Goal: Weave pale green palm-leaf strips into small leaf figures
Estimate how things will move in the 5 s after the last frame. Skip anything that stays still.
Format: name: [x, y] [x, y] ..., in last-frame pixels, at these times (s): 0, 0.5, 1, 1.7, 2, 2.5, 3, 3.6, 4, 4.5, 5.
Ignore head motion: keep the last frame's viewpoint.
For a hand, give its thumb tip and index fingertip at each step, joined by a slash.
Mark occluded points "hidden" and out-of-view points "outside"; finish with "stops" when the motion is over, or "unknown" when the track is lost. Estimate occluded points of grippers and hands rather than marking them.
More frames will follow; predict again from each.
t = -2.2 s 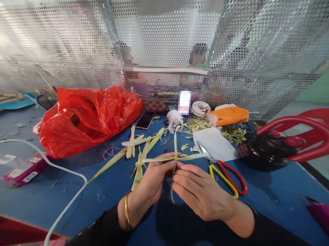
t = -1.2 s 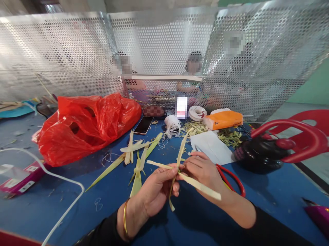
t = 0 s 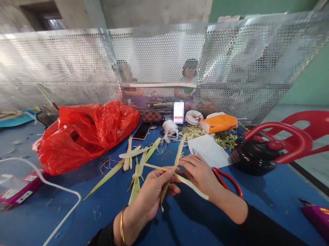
cross-shaped knotted palm-leaf strips: [174, 173] [185, 173] [186, 178] [181, 172] [180, 171] [186, 180] [189, 166] [188, 171] [187, 172] [187, 183] [184, 181]
left hand: [178, 170]/[180, 172] [190, 169]/[188, 176] [191, 177]/[190, 183] [184, 168]/[185, 173] [182, 167]/[185, 173] [188, 175]/[192, 182] [187, 172]/[190, 165] [184, 171]/[188, 173] [176, 158]/[191, 177] [191, 183]/[195, 191] [189, 182]/[190, 193]
right hand: [183, 169]/[176, 167] [186, 164]/[183, 166] [189, 165]/[186, 174] [187, 175]/[193, 189] [188, 173]/[193, 186] [192, 163]/[190, 171] [193, 165]/[191, 170] [194, 167]/[191, 172] [193, 168]/[189, 175] [191, 172]/[187, 172] [193, 182]/[188, 183]

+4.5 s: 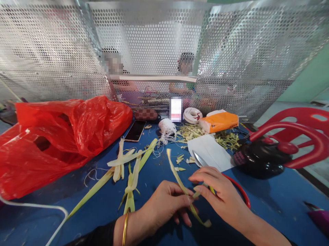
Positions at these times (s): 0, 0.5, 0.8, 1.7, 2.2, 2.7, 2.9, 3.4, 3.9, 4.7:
cross-shaped knotted palm-leaf strips: [191, 198] [189, 196] [186, 192] [186, 187] [188, 189] [184, 185] [181, 182] [187, 191] [190, 191] [185, 188]
left hand: [198, 199]/[201, 208] [193, 196]/[196, 210] [189, 184]/[196, 192] [191, 186]/[196, 184] [192, 189]/[199, 189] [192, 185]/[190, 185] [186, 180]/[184, 180] [192, 199]/[198, 203] [200, 195]/[198, 202] [190, 191]/[191, 200]
right hand: [196, 184]/[190, 183] [201, 199]/[195, 201] [197, 202]/[183, 200] [189, 212]/[178, 204] [194, 188]/[194, 196] [190, 185]/[191, 193] [194, 192]/[188, 192] [196, 191]/[187, 193] [196, 186]/[196, 193] [197, 187]/[194, 190]

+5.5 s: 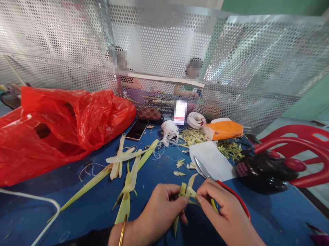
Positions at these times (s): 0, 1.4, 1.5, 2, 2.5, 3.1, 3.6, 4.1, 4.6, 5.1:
cross-shaped knotted palm-leaf strips: [186, 195] [196, 216] [196, 214] [184, 191] [181, 182] [180, 184] [186, 186] [185, 186] [185, 193] [186, 196]
left hand: [189, 200]/[188, 208] [187, 223]/[189, 237] [188, 221]/[189, 236] [191, 192]/[193, 196] [189, 189]/[190, 193] [186, 181]/[186, 191] [192, 191]/[193, 197] [189, 188]/[189, 191] [193, 197]/[190, 195] [194, 200]/[191, 202]
right hand: [199, 195]/[204, 208] [205, 196]/[205, 207] [207, 196]/[205, 205] [204, 199]/[201, 198] [189, 217]/[191, 232] [191, 230]/[192, 244] [186, 206]/[188, 223] [186, 211]/[188, 227] [191, 191]/[192, 203] [198, 191]/[198, 202]

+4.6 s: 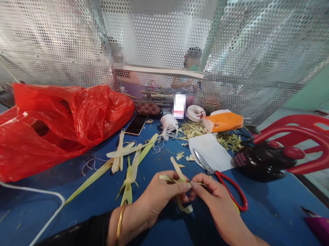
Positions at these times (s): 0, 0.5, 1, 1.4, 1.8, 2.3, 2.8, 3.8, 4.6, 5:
cross-shaped knotted palm-leaf strips: [184, 182] [185, 185] [184, 185] [189, 200] [192, 206] [193, 213] [185, 188] [191, 187] [188, 208] [195, 223]
left hand: [191, 186]/[189, 184] [192, 189]/[189, 191] [191, 190]/[187, 194] [199, 202]/[190, 208] [201, 205]/[193, 217] [198, 214]/[200, 223] [192, 178]/[191, 196] [196, 191]/[195, 188] [196, 226]/[187, 229] [200, 217]/[189, 232]
right hand: [189, 181]/[191, 192] [196, 180]/[197, 190] [198, 178]/[199, 188] [189, 187]/[191, 195] [191, 184]/[196, 194] [192, 185]/[196, 195] [192, 182]/[194, 192] [195, 179]/[196, 188] [187, 205]/[192, 207] [189, 196]/[196, 204]

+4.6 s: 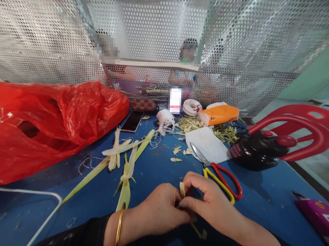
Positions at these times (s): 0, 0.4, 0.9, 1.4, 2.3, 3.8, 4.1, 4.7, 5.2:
cross-shaped knotted palm-leaf strips: [184, 200] [191, 213] [194, 222] [193, 209] [184, 183] [183, 178] [183, 179] [181, 166] [184, 174]
left hand: [192, 216]/[184, 219] [196, 207]/[185, 222] [201, 225]/[203, 240] [200, 198]/[203, 220] [189, 174]/[190, 190] [186, 173]/[187, 188] [189, 179]/[186, 184] [183, 166]/[186, 170] [190, 179]/[196, 180]
right hand: [183, 197]/[188, 199] [185, 188]/[192, 195] [185, 186]/[191, 195] [185, 186]/[189, 192] [194, 166]/[188, 168] [188, 175]/[192, 190] [185, 186]/[194, 201] [198, 176]/[194, 172] [185, 201]/[172, 192]

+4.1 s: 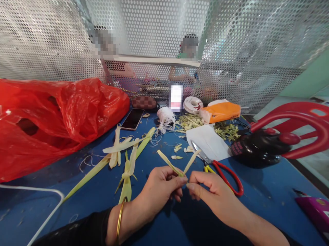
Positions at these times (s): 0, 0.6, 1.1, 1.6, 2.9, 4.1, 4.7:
cross-shaped knotted palm-leaf strips: [184, 176] [182, 163] [185, 171] [182, 176] [179, 171] [183, 184] [185, 173]
left hand: [190, 176]/[187, 182] [184, 164]/[187, 167] [191, 177]/[197, 177] [189, 180]/[189, 175] [185, 170]/[184, 176] [186, 181]/[185, 187] [172, 162]/[173, 159]
right hand: [186, 183]/[194, 198] [199, 174]/[195, 169] [186, 198]/[173, 189] [190, 207]/[174, 203] [186, 183]/[186, 193] [195, 171]/[191, 159] [188, 171]/[188, 179]

